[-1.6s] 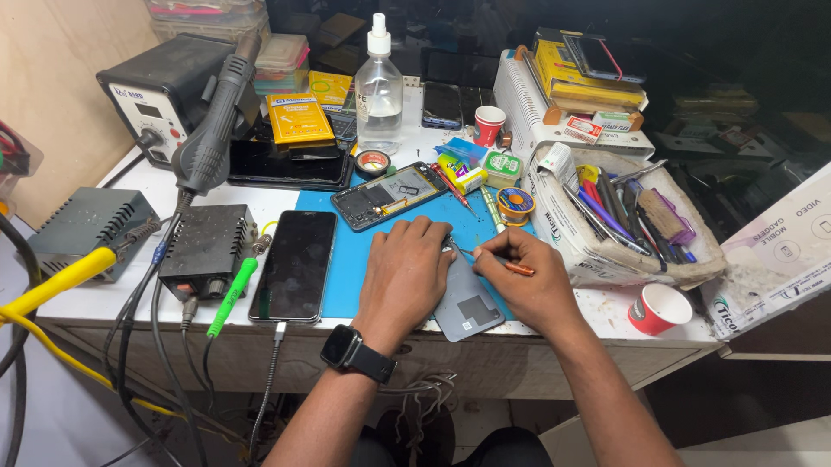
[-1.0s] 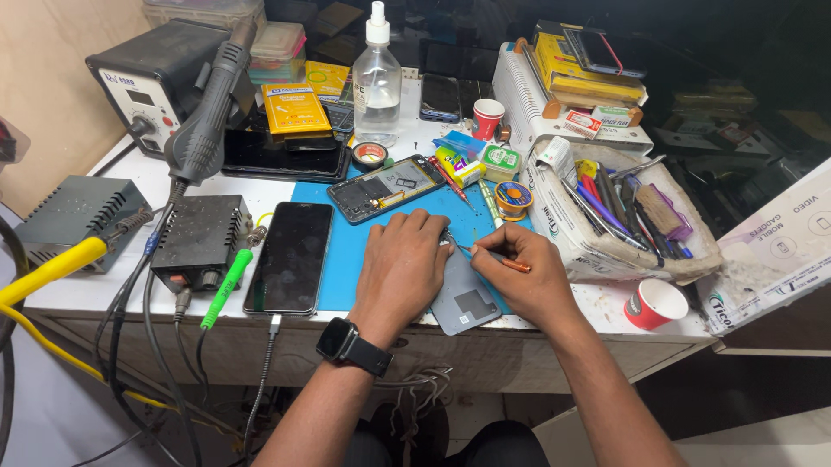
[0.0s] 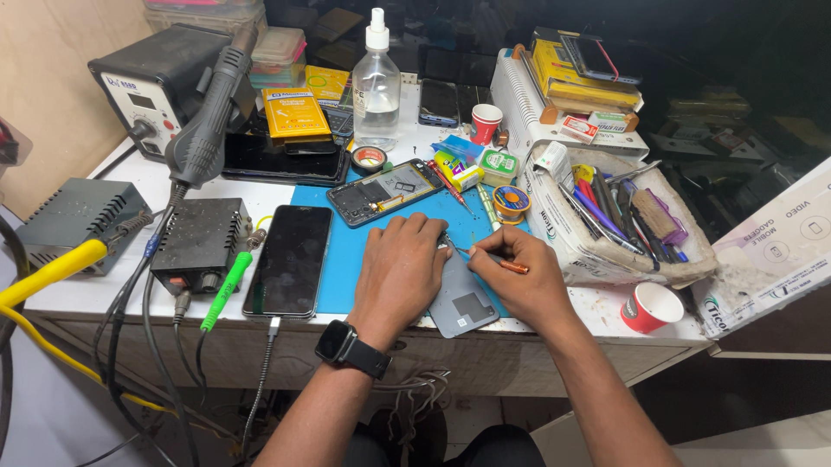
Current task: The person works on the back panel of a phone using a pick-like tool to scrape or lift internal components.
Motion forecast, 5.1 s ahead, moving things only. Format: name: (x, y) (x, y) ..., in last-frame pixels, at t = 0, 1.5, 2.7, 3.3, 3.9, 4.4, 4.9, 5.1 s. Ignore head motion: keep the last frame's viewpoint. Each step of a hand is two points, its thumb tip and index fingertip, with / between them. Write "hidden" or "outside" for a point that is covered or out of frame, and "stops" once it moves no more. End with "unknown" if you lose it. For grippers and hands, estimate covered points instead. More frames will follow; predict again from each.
orange-handled pick tool: (499, 262) (493, 252) (479, 254) (487, 243) (472, 253) (474, 247) (481, 232) (508, 209)
left hand: (447, 252)/(444, 230) (446, 253)/(442, 231) (444, 254)/(441, 231) (443, 252)/(439, 228) (444, 255)/(431, 205) stops
right hand: (472, 254)/(477, 256) (470, 246)/(470, 236) (463, 256)/(462, 247) (465, 250)/(465, 236) (460, 248)/(465, 236) (462, 250)/(458, 241) (467, 241)/(474, 233) (480, 213)/(493, 212)

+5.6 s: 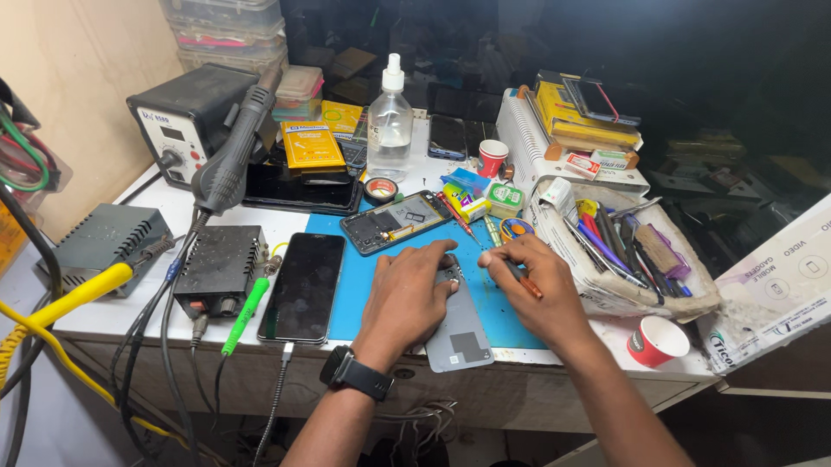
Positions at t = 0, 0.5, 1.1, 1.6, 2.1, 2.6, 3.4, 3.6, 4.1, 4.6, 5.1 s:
orange-handled pick tool: (515, 272) (504, 292) (501, 293) (497, 290) (496, 287) (504, 292) (506, 292) (504, 291) (504, 289) (500, 287) (497, 285)
right hand: (485, 263)/(489, 260) (484, 285)/(484, 272) (478, 286)/(483, 290) (474, 283)/(477, 287) (473, 279)/(475, 278) (481, 287)/(487, 288) (485, 285)/(489, 288) (483, 284)/(488, 289) (482, 283)/(486, 286) (478, 279)/(481, 283) (476, 278)/(480, 282)

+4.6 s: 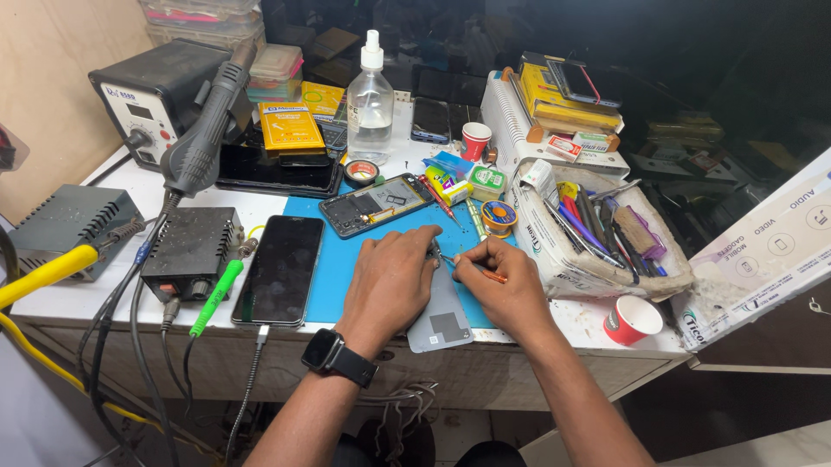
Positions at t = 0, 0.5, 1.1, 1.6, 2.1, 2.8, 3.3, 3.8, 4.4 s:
orange-handled pick tool: (480, 270) (477, 267) (465, 267) (471, 258) (464, 251) (482, 256) (463, 253) (459, 263) (495, 255)
left hand: (434, 262)/(437, 229) (434, 262)/(436, 230) (430, 261)/(435, 231) (428, 262)/(432, 230) (413, 266)/(430, 228) stops
right hand: (459, 262)/(462, 266) (456, 261)/(461, 265) (447, 256)/(457, 258) (450, 253)/(450, 244) (445, 254)/(445, 243) (463, 255)/(471, 249) (444, 258)/(444, 247) (448, 261)/(452, 245) (477, 252)/(480, 245)

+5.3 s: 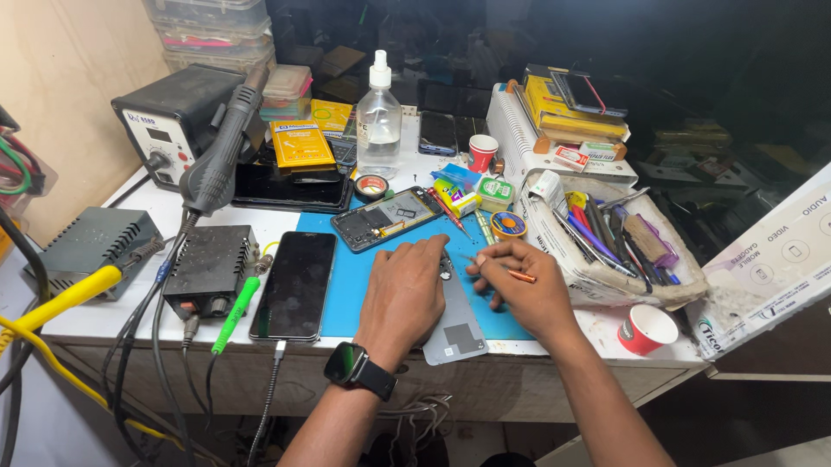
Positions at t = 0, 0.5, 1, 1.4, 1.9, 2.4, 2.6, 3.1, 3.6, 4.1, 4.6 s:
orange-handled pick tool: (505, 270) (496, 276) (490, 276) (495, 276) (492, 273) (492, 274) (495, 272) (490, 273) stops
right hand: (482, 262)/(479, 259) (475, 269)/(474, 275) (469, 267)/(471, 274) (474, 270)/(475, 275) (470, 266)/(471, 273) (471, 265)/(472, 273) (473, 264)/(474, 271) (470, 264)/(472, 271) (471, 269)/(473, 271) (472, 266)/(472, 270) (466, 270)/(470, 272)

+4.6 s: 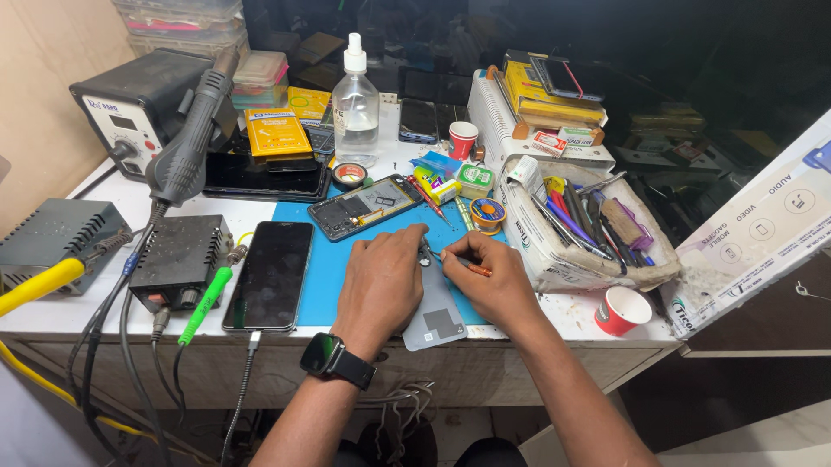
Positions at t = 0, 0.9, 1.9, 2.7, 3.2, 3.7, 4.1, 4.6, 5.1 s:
orange-handled pick tool: (466, 265) (465, 265) (467, 269) (446, 256) (496, 243) (506, 231) (492, 253) (469, 264) (462, 257)
left hand: (414, 257)/(423, 230) (412, 258)/(423, 229) (413, 259)/(423, 230) (412, 258)/(420, 230) (411, 258)/(420, 230) (412, 258)/(420, 230) (411, 261)/(420, 229) (413, 260)/(412, 244) (414, 261)/(415, 247)
right hand: (445, 260)/(449, 262) (446, 259)/(452, 260) (446, 263)/(452, 265) (433, 253)/(439, 244) (475, 238)/(486, 232) (477, 226)/(479, 214) (461, 241)/(455, 228) (449, 258)/(450, 262) (445, 255)/(449, 258)

